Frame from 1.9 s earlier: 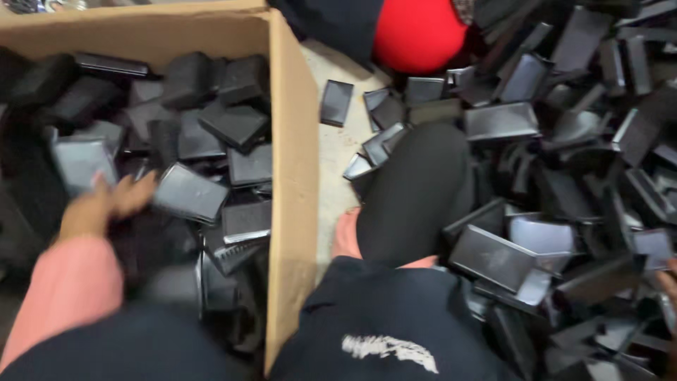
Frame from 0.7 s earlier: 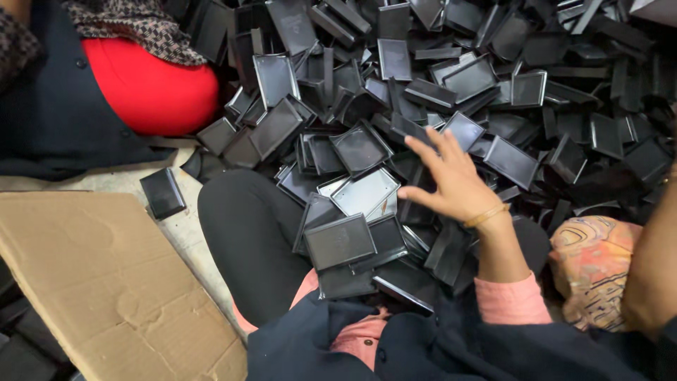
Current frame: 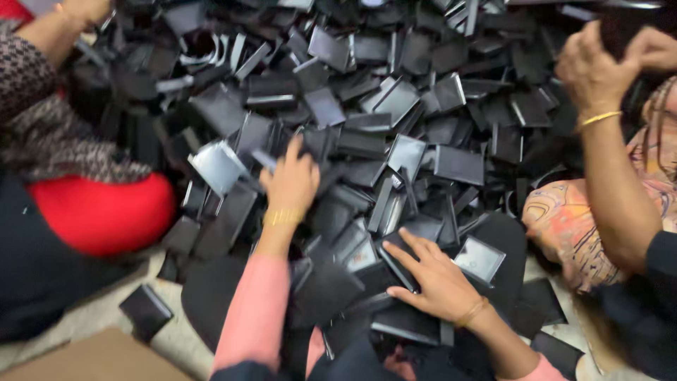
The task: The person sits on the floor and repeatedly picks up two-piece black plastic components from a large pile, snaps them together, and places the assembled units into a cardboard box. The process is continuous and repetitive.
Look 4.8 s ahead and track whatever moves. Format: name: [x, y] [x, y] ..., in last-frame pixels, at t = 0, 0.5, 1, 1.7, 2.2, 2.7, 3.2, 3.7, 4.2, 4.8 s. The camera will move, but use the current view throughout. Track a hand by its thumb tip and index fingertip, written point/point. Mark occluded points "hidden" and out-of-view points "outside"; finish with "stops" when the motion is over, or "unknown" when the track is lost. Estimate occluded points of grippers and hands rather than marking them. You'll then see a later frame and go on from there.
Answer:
black plastic lid: [277, 164] [318, 172] [277, 167] [235, 174] [233, 223] [242, 212] [235, 214] [231, 221] [235, 225] [233, 219]
left hand: [317, 168]/[308, 162] [295, 180]/[280, 154] [238, 153]/[267, 134] [193, 169]/[212, 143] [183, 217]/[210, 192] [195, 205]/[222, 183] [186, 212]/[209, 185] [181, 221]/[204, 189] [184, 228]/[209, 195] [206, 204]/[228, 187]
right hand: [390, 290]/[386, 241] [401, 183]/[386, 166] [381, 59]/[386, 19] [378, 229]/[375, 215] [402, 259]/[381, 225] [369, 256]/[364, 232] [370, 264]/[364, 239] [458, 57]/[460, 53] outside outside

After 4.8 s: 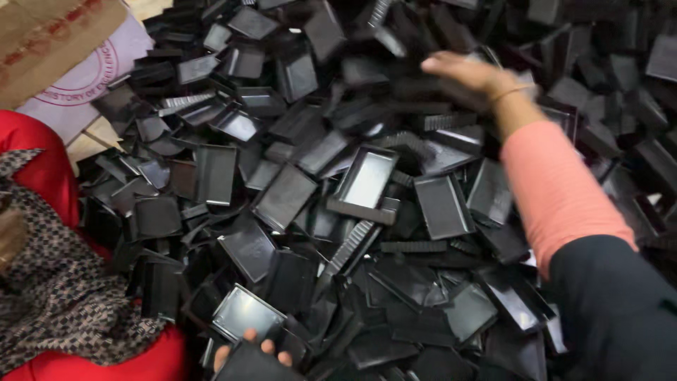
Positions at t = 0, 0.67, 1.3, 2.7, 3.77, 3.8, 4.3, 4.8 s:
black plastic lid: [257, 366] outside outside hidden hidden hidden hidden hidden
ribbed black plastic tray: hidden [502, 198] outside hidden hidden hidden hidden hidden
left hand: [226, 343]/[253, 326] outside/[242, 375] outside outside outside outside outside outside
right hand: [428, 63]/[428, 56] [482, 254]/[495, 236] outside outside outside outside outside outside

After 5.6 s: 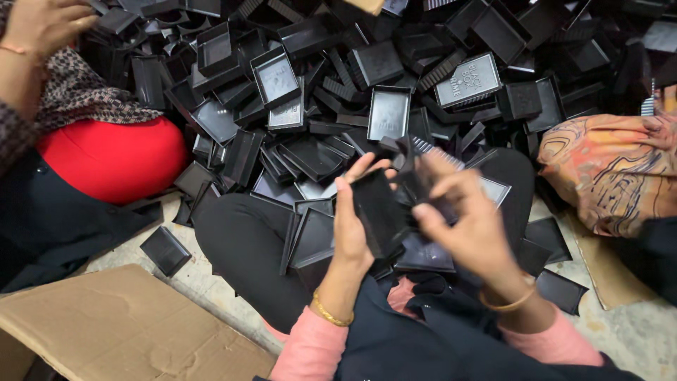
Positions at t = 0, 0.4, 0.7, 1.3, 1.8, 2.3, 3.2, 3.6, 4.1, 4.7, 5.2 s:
black plastic lid: [378, 212] [372, 209] [395, 216] [363, 224] [328, 205] hidden hidden hidden hidden hidden hidden
ribbed black plastic tray: [417, 180] [386, 201] [407, 200] [368, 221] [324, 212] hidden hidden hidden hidden hidden hidden
black plastic lid: hidden hidden hidden hidden hidden hidden [361, 201] [362, 214] [358, 194] [389, 168] [367, 201]
ribbed black plastic tray: [388, 114] [388, 114] [388, 114] [388, 114] [388, 114] [375, 111] [382, 197] [371, 210] [358, 202] [397, 165] [375, 198]
left hand: [337, 179]/[371, 157] [326, 182]/[362, 156] [381, 187]/[385, 162] [331, 184]/[359, 175] [272, 182]/[279, 202] [234, 188]/[279, 156] [325, 172]/[361, 155] [335, 178]/[360, 167] [334, 211]/[320, 199] [380, 198]/[358, 152] [364, 197]/[358, 163]
right hand: [418, 211]/[432, 188] [381, 228]/[396, 178] [396, 194]/[436, 158] [378, 238]/[368, 196] [347, 226]/[343, 202] [373, 133]/[365, 123] [377, 226]/[395, 175] [370, 227]/[369, 188] [381, 221]/[376, 194] [431, 184]/[429, 156] [375, 217]/[386, 157]

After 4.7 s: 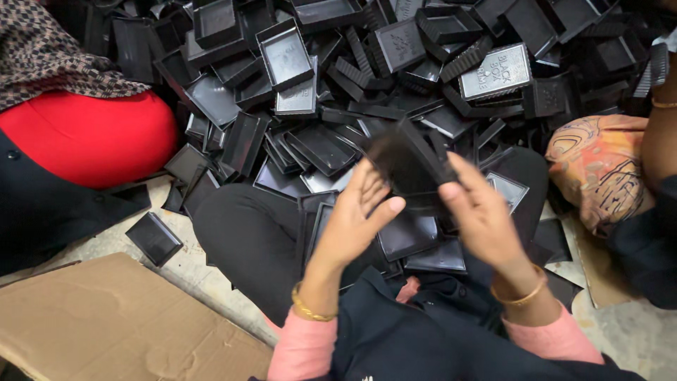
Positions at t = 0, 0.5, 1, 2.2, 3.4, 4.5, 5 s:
black plastic lid: [404, 164] [379, 198] [362, 209] hidden hidden hidden hidden
ribbed black plastic tray: [413, 161] [387, 195] [371, 207] hidden hidden hidden hidden
black plastic lid: hidden hidden hidden [319, 143] [383, 204] [395, 220] [378, 214]
ribbed black plastic tray: hidden hidden hidden [395, 46] [406, 200] [410, 218] [380, 201]
left hand: [394, 198]/[371, 145] [378, 195]/[370, 157] [339, 187]/[360, 148] [330, 190]/[329, 183] [369, 182]/[376, 135] [389, 207]/[392, 146] [377, 191]/[344, 177]
right hand: [449, 184]/[447, 153] [386, 216]/[400, 152] [375, 241]/[386, 184] [370, 106]/[373, 78] [395, 228]/[413, 163] [400, 244]/[427, 173] [406, 218]/[387, 191]

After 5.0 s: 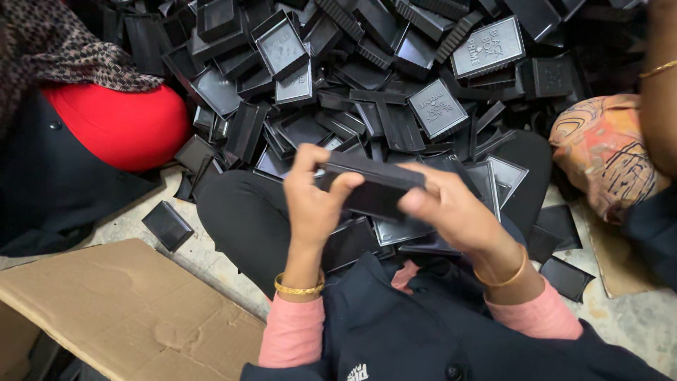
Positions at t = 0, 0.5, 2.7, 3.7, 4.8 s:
black plastic lid: hidden hidden [303, 216] [331, 172] [352, 191]
ribbed black plastic tray: hidden hidden hidden [355, 143] [354, 180]
left hand: [367, 171]/[337, 159] [112, 343]/[138, 282] [309, 196]/[284, 165] [286, 151]/[313, 122] [332, 166]/[312, 178]
right hand: [398, 199]/[381, 173] [377, 194]/[354, 159] [410, 37]/outside [362, 192]/[377, 140] [375, 197]/[376, 175]

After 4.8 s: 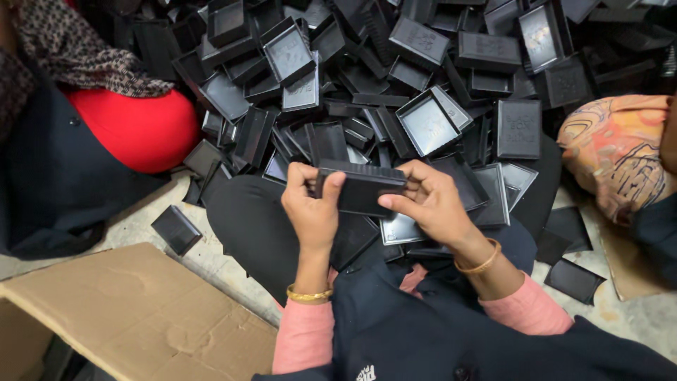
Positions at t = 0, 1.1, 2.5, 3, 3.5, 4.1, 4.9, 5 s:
black plastic lid: hidden [381, 172] [188, 306] hidden hidden hidden hidden hidden
ribbed black plastic tray: hidden [420, 107] [191, 302] hidden hidden hidden hidden hidden
ribbed black plastic tray: hidden hidden hidden [284, 35] [337, 166] [372, 175] [314, 186] [129, 335]
black plastic lid: hidden hidden [437, 110] [433, 117] [402, 144] [383, 170] [316, 190] [131, 339]
left hand: [341, 170]/[320, 182] [362, 141]/[363, 121] [218, 188]/[248, 181] [326, 94]/[292, 62] [325, 173]/[321, 128] [333, 153]/[359, 141] [291, 178]/[280, 171] [250, 190]/[250, 179]
right hand: [382, 201]/[383, 179] [425, 125]/[430, 98] [410, 165]/[404, 130] [429, 149]/[424, 114] [421, 154]/[429, 113] [378, 203]/[390, 144] [417, 166]/[408, 131] [428, 136]/[426, 103]

